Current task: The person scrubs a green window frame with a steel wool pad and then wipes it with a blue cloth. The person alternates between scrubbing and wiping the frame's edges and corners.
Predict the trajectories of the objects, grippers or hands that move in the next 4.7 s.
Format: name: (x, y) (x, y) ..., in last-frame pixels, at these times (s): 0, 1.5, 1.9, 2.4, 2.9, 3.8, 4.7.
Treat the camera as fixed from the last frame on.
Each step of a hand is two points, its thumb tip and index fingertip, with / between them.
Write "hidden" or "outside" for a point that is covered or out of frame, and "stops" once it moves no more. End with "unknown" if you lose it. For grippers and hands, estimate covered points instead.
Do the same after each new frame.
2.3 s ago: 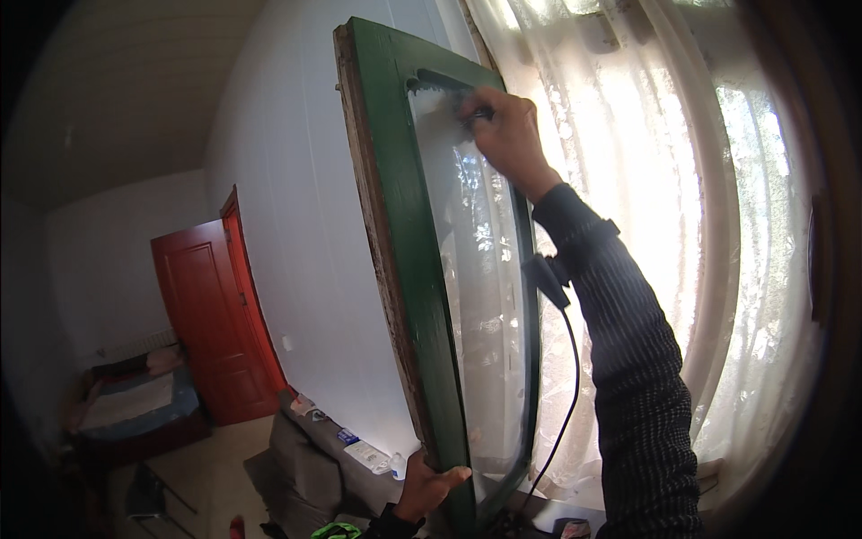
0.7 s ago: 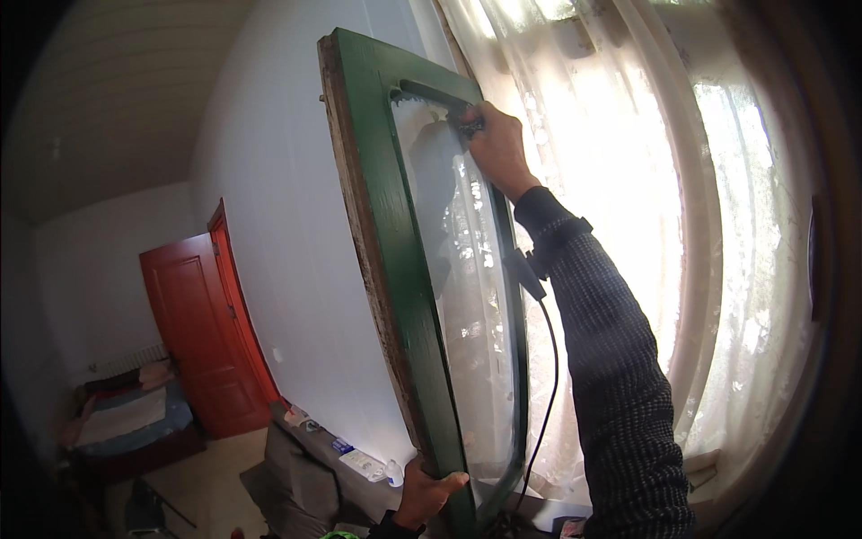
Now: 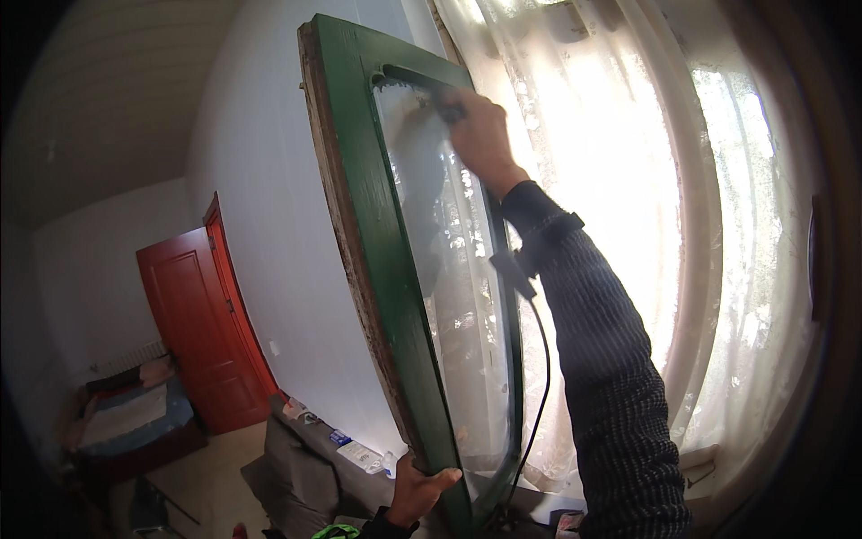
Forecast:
green wooden window sash with glass pane: (447, 272) (428, 271) (426, 267) (427, 267) (425, 266) (437, 263) (441, 264)
steel wool pad: (447, 106) (411, 102) (423, 95) (447, 102) (442, 101) (417, 102) (450, 104)
left hand: (460, 471)/(455, 435) (439, 469)/(430, 426) (441, 469)/(431, 427) (444, 469)/(433, 427) (437, 468)/(428, 426) (437, 468)/(432, 426) (445, 472)/(437, 431)
right hand: (451, 114)/(435, 96) (434, 111)/(426, 106) (425, 103)/(431, 105) (441, 113)/(444, 111) (454, 110)/(445, 94) (435, 114)/(425, 104) (454, 112)/(441, 97)

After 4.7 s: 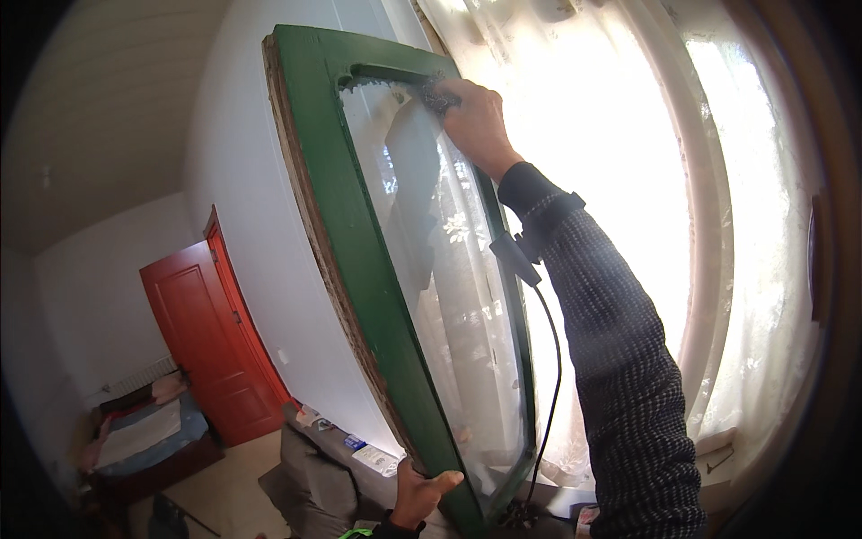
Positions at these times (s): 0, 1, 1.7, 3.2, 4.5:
green wooden window sash with glass pane: (442, 263) (437, 262) (445, 260) (441, 299) (428, 275)
steel wool pad: (438, 96) (395, 123) (399, 94) hidden (426, 106)
right hand: (443, 104)/(428, 90) (415, 128)/(396, 106) (420, 111)/(397, 90) (377, 98)/(366, 89) (434, 116)/(426, 105)

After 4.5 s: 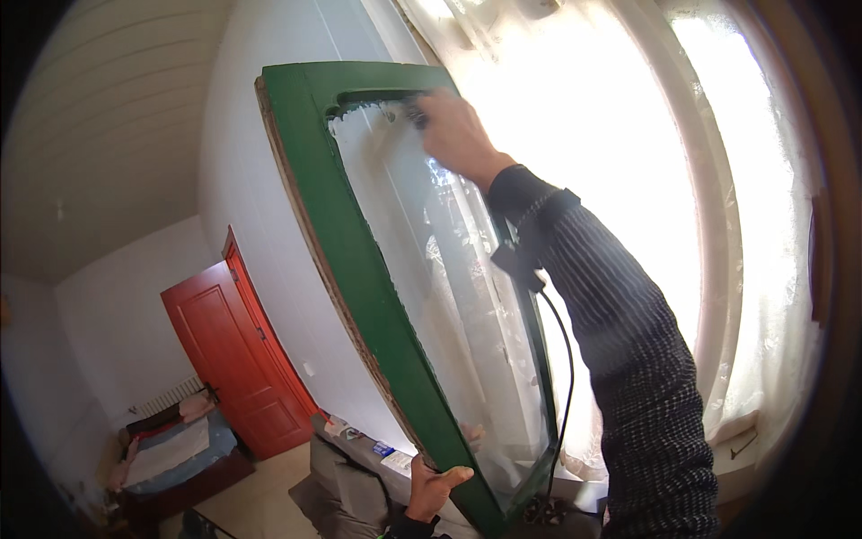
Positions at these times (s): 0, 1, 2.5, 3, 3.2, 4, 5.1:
steel wool pad: (419, 113) (348, 117) (421, 115) (409, 112) (360, 125) (363, 126) (376, 195)
right hand: (427, 122)/(419, 112) (383, 136)/(376, 131) (440, 123)/(425, 107) (422, 125)/(408, 109) (396, 150)/(377, 129) (391, 152)/(365, 131) (410, 219)/(385, 209)

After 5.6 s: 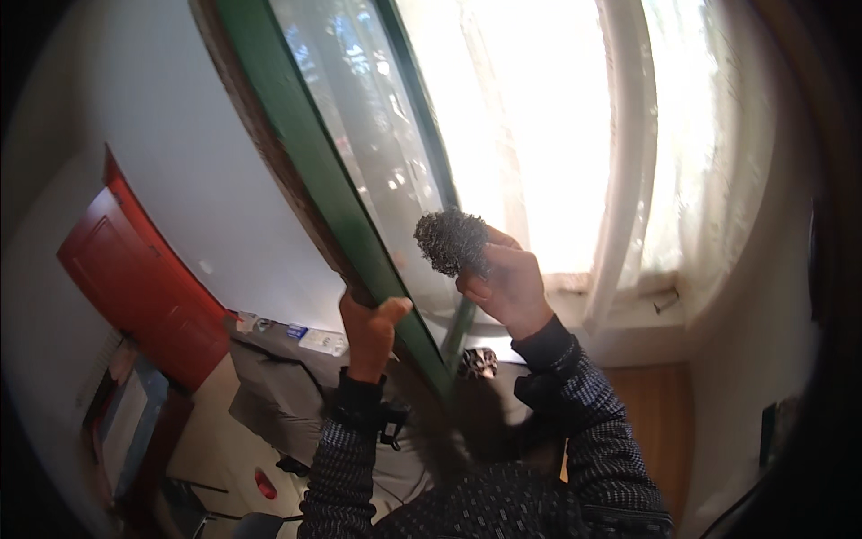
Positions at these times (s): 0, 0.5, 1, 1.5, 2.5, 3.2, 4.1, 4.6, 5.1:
green wooden window sash with glass pane: (370, 115) (388, 195) (392, 212) (401, 218) (373, 190) (348, 131) (347, 128) (344, 128) (339, 126)
steel wool pad: (451, 243) (488, 336) (598, 380) (612, 423) hidden hidden hidden hidden hidden
blue cloth: hidden hidden (578, 425) (578, 425) (539, 355) (289, 22) (309, 5) outside (310, 5)
left hand: (401, 305)/(389, 259) (392, 273)/(374, 231) (375, 269)/(363, 234) (372, 273)/(356, 233) (378, 282)/(356, 240) (386, 289)/(374, 255) stops
right hand: (485, 243)/(450, 219) (499, 337)/(491, 320) (599, 376)/(599, 371) (607, 429)/(609, 422) (547, 338)/(545, 345) (292, 57)/(279, 40) (321, 19)/(309, 7) (336, 14)/(333, 14) (320, 20)/(307, 6)

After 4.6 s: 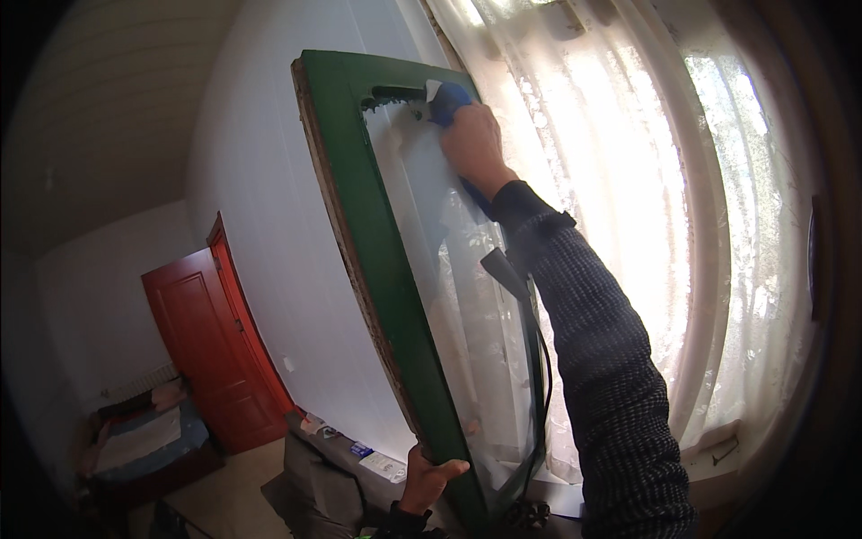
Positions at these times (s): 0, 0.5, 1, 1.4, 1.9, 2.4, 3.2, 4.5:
green wooden window sash with glass pane: (451, 269) (445, 267) (462, 276) (461, 278) (453, 270) (444, 276) (446, 274) (593, 271)
blue cloth: (453, 108) (424, 113) (477, 155) (507, 268) (511, 408) (415, 165) (405, 117) (622, 261)
left hand: (465, 465)/(460, 423) (466, 468)/(456, 426) (466, 470)/(457, 427) (462, 469)/(454, 424) (461, 469)/(454, 421) (459, 468)/(452, 422) (463, 466)/(458, 425) (655, 429)/(618, 389)
right hand: (452, 131)/(449, 129) (436, 134)/(421, 114) (477, 149)/(478, 152) (506, 290)/(498, 274) (508, 423)/(498, 406) (432, 198)/(422, 172) (410, 158)/(405, 147) (640, 215)/(616, 211)

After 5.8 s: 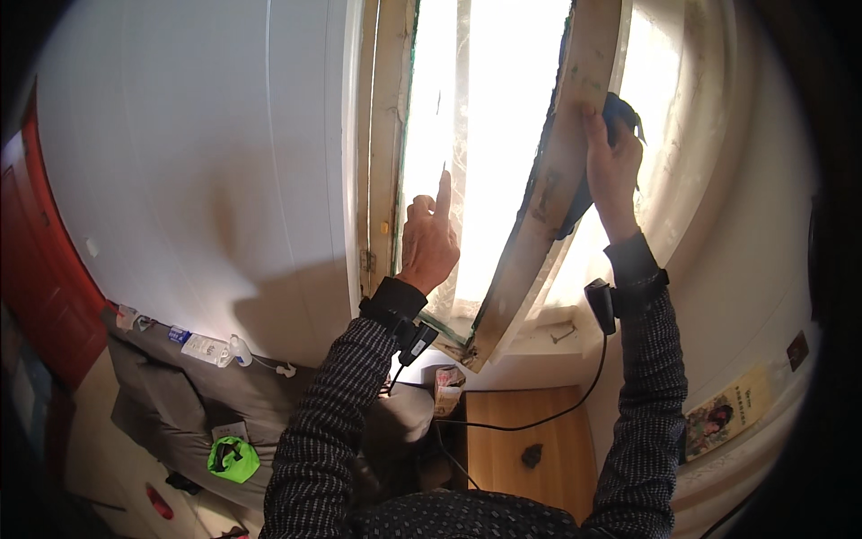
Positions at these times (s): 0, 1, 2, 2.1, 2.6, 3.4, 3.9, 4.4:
green wooden window sash with glass pane: (471, 128) (487, 105) (489, 102) (489, 105) (488, 106) (487, 106) (488, 97) (482, 100)
left hand: (445, 223)/(440, 172) outside (510, 46)/outside (512, 43)/outside (510, 61)/(561, 13) (490, 108)/(549, 89) outside outside
right hand: (585, 105)/(585, 114) (585, 118)/(584, 141) (582, 117)/(581, 136) (582, 117)/(581, 137) (590, 116)/(584, 132) (594, 118)/(586, 131) (588, 122)/(582, 124) (587, 127)/(582, 130)

